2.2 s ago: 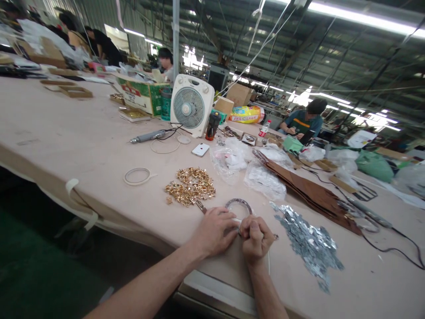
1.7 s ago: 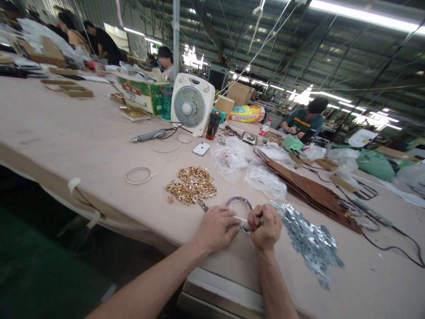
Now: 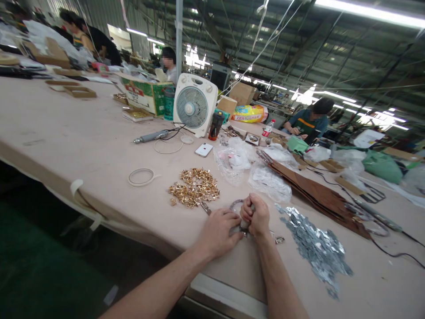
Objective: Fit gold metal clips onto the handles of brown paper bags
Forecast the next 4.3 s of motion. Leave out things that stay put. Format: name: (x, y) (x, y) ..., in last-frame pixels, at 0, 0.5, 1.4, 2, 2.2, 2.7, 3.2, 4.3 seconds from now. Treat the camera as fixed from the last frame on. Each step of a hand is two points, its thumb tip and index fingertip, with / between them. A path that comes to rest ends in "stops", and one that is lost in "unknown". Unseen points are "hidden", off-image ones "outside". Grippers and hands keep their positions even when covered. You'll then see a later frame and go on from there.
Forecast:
hand tool with cylindrical wrapped handle: (247, 220) (245, 227) (245, 224) (248, 225) (251, 223) (253, 228) (252, 228) (224, 224)
left hand: (243, 236)/(246, 226) (247, 246)/(245, 227) (247, 246)/(244, 227) (250, 248)/(245, 228) (250, 251)/(244, 228) (246, 248)/(242, 217) (219, 227)/(220, 213) (224, 239)/(228, 227)
right hand: (252, 195)/(250, 206) (250, 210)/(249, 224) (243, 208)/(243, 223) (251, 203)/(250, 218) (256, 201)/(255, 217) (268, 206)/(263, 217) (271, 208)/(263, 217) (218, 213)/(219, 225)

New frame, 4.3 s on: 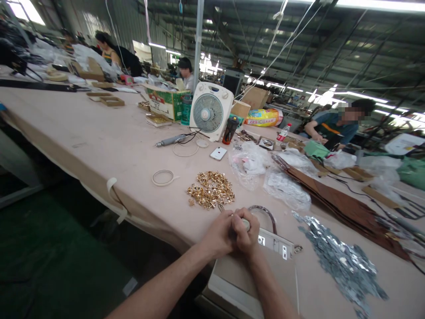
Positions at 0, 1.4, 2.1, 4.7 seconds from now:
beige handbag with curved brown handle: (256, 275) (254, 276) (262, 264) (265, 279)
hand tool with cylindrical wrapped handle: (242, 226) (241, 226) (257, 227) hidden
left hand: (241, 241)/(245, 229) (247, 249)/(243, 229) (243, 236)/(240, 216) (183, 227)/(184, 233)
right hand: (237, 215)/(238, 226) (255, 207)/(250, 221) (278, 207)/(266, 216) (228, 289)/(224, 272)

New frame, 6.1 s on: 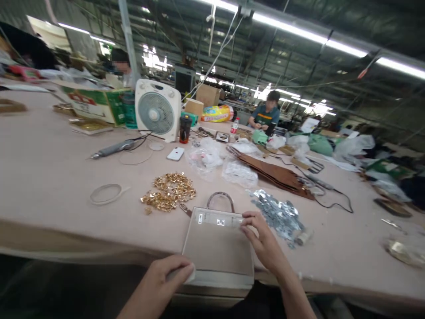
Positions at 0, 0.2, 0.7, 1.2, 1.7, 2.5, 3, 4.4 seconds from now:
beige handbag with curved brown handle: (218, 248) (221, 245) (220, 246) (223, 257) (222, 250) (222, 250) (222, 250) (218, 255)
long strip of white tape: (191, 276) (199, 276) (197, 267) outside outside outside outside (194, 257)
left hand: (195, 266)/(194, 278) (201, 269)/(201, 281) (198, 263)/(201, 270) (192, 262)/(193, 231) (185, 265)/(194, 235) (190, 258)/(194, 255) (189, 255)/(189, 263) (192, 246)/(192, 256)
right hand: (246, 228)/(243, 230) (246, 220)/(247, 225) (241, 226)/(242, 224) (238, 223)/(237, 218) (192, 258)/(184, 255) (196, 251)/(195, 259) (195, 255)/(194, 258) (222, 221)/(225, 228)

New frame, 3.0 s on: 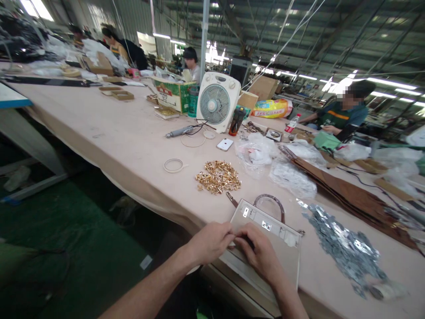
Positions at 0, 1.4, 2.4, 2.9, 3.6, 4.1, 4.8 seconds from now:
beige handbag with curved brown handle: (268, 247) (261, 250) (261, 249) (261, 249) (261, 249) (258, 246) (257, 244)
long strip of white tape: (194, 269) (236, 240) stops
right hand: (238, 239)/(237, 242) (270, 220)/(270, 228) (268, 219)/(268, 226) (268, 219)/(267, 225) (269, 220)/(268, 223) (249, 208)/(248, 211) (245, 209)/(247, 198)

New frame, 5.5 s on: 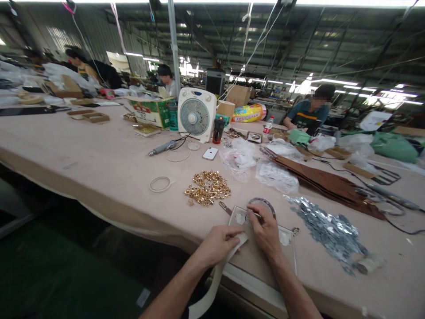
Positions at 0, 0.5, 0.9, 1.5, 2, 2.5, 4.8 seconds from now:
long strip of white tape: (214, 284) (206, 277) (186, 252) (185, 264) (188, 264) hidden hidden
left hand: (241, 243)/(247, 233) (236, 247)/(240, 218) (239, 248)/(246, 231) (244, 240)/(248, 244) (244, 238)/(247, 242) (239, 231)/(241, 238) (126, 201)/(132, 200)
right hand: (251, 212)/(248, 208) (242, 246)/(234, 237) (245, 243)/(238, 241) (250, 241)/(246, 241) (249, 239)/(246, 243) (259, 244)/(256, 246) unknown

